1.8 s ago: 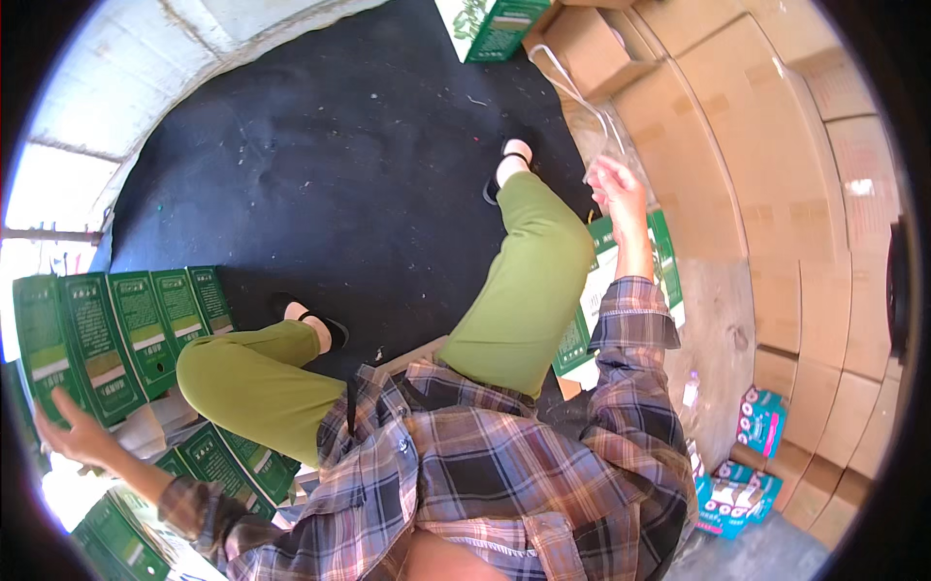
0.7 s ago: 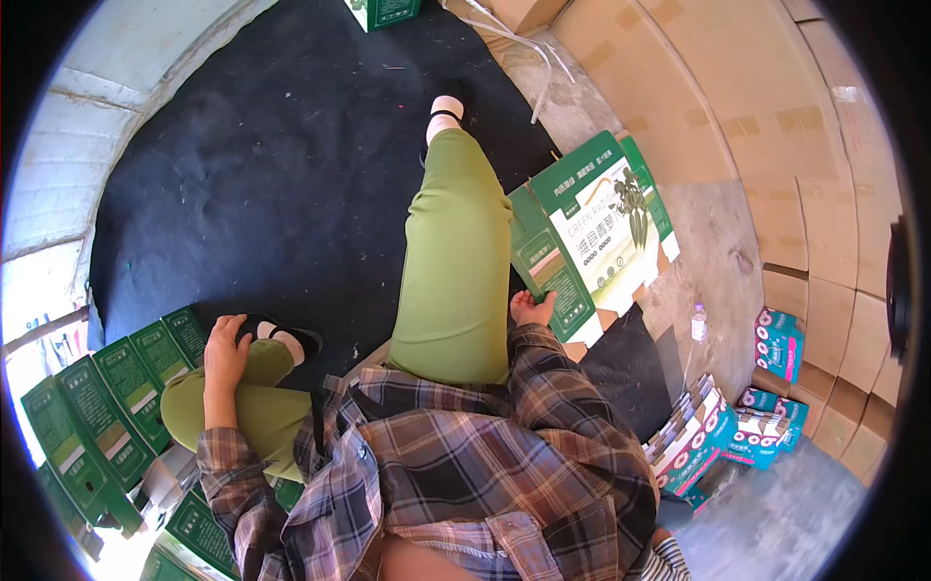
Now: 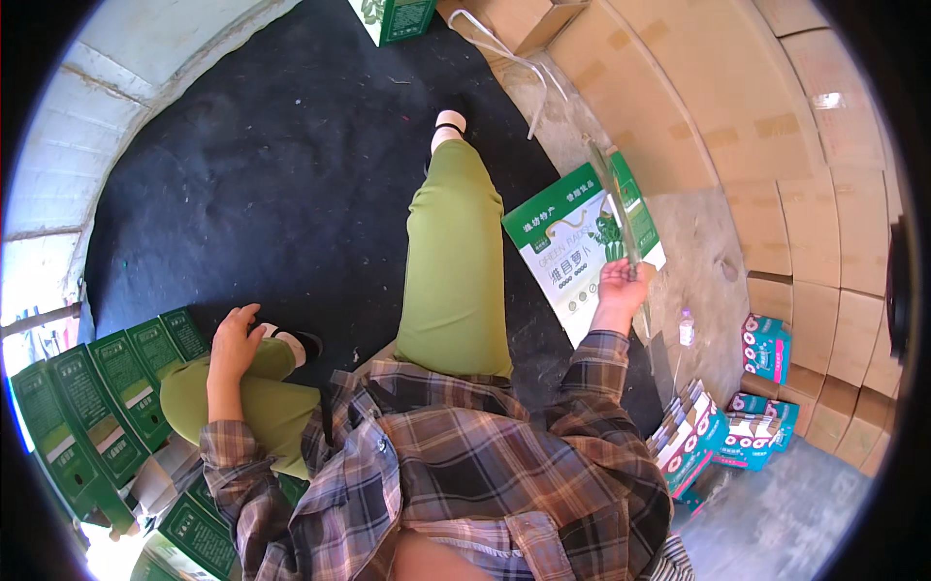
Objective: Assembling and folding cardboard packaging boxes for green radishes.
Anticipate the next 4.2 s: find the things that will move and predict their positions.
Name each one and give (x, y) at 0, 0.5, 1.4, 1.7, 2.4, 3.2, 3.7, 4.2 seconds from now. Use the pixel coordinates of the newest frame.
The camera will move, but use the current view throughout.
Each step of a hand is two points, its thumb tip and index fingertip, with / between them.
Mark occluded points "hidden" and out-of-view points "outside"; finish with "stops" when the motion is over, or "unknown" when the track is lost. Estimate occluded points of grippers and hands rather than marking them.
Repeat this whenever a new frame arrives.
green and white radish packaging box: (617, 211) (552, 158) (233, 213) (240, 200) (268, 212) (263, 221) (243, 223) (239, 229)
left hand: (260, 327)/(255, 303) (245, 305)/(239, 285) (103, 308)/(112, 287) (132, 294)/(133, 286) (193, 300)/(184, 279) (181, 309)/(173, 295) (165, 306)/(163, 294) (150, 314)/(129, 304)
right hand: (641, 263)/(632, 259) (648, 231)/(628, 225) (366, 198)/(358, 177) (381, 105)/(399, 75) (369, 125)/(438, 56) (398, 132)/(410, 62) (385, 137)/(382, 81) (392, 162)/(383, 110)

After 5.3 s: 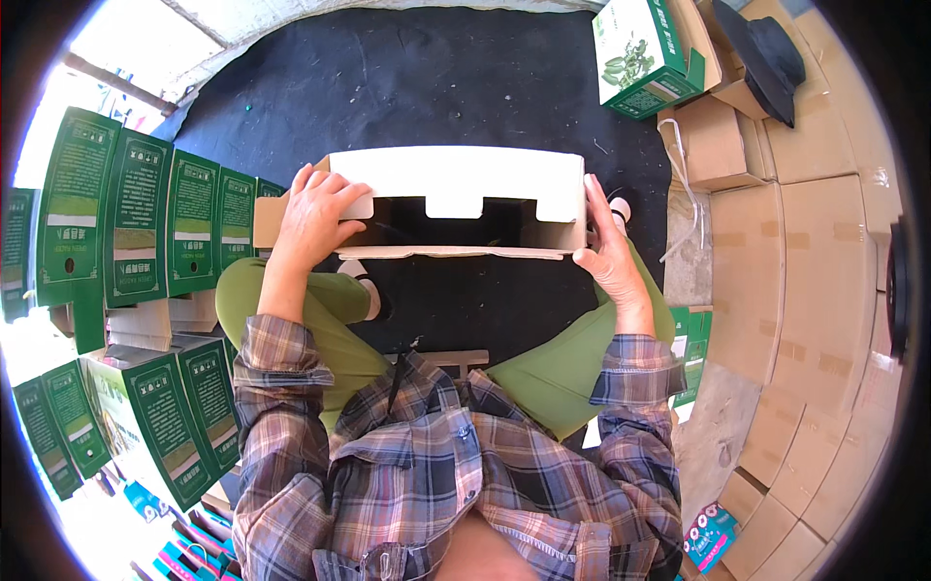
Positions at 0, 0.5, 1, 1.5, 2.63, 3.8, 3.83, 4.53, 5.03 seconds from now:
left hand: (357, 220)/(365, 187) (288, 189)/(280, 165) (375, 221)/(355, 176) (399, 227)/(390, 186) (397, 244)/(397, 200) (327, 169)/(329, 155) (327, 169)/(331, 155) (329, 199)/(345, 200) (322, 183)/(338, 192)
right hand: (574, 251)/(588, 175) (558, 226)/(563, 187) (565, 211)/(565, 184) (546, 215)/(549, 182) (515, 248)/(527, 206) (570, 186)/(546, 205) (567, 187)/(543, 209) (570, 207)/(562, 190) (552, 223)/(545, 214)

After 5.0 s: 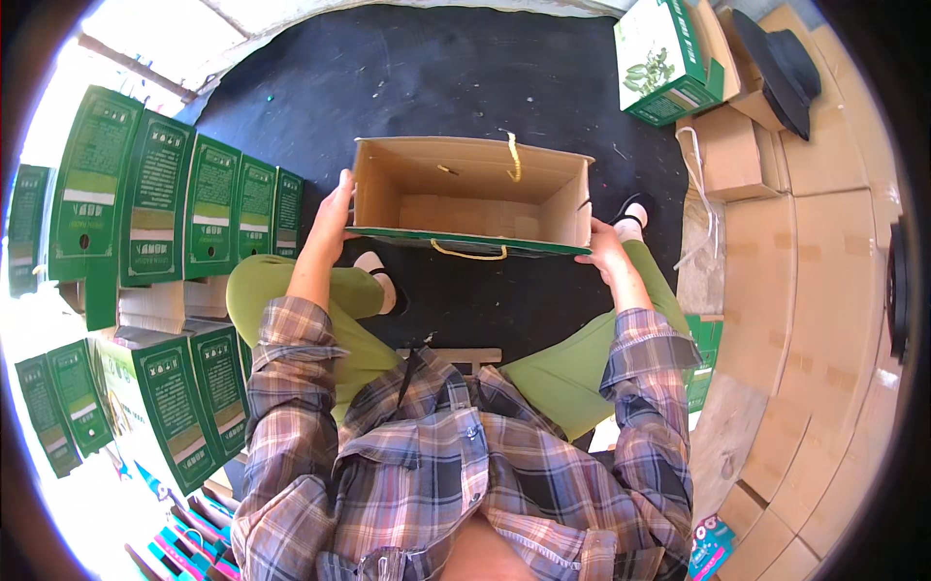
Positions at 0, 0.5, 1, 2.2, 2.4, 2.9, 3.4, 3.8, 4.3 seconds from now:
left hand: (349, 173)/(363, 183) (383, 194)/(362, 167) (400, 201)/(381, 180) (410, 245)/(405, 193) (399, 213)/(385, 178) (412, 224)/(407, 185) (415, 241)/(419, 192) (428, 242)/(429, 188) (442, 255)/(443, 212)
right hand: (574, 226)/(567, 217) (549, 154)/(563, 135) (535, 198)/(532, 185) (568, 205)/(568, 195) (578, 195)/(575, 190) (547, 257)/(548, 202) (548, 254)/(545, 201) (550, 255)/(546, 197) (565, 242)/(557, 191)

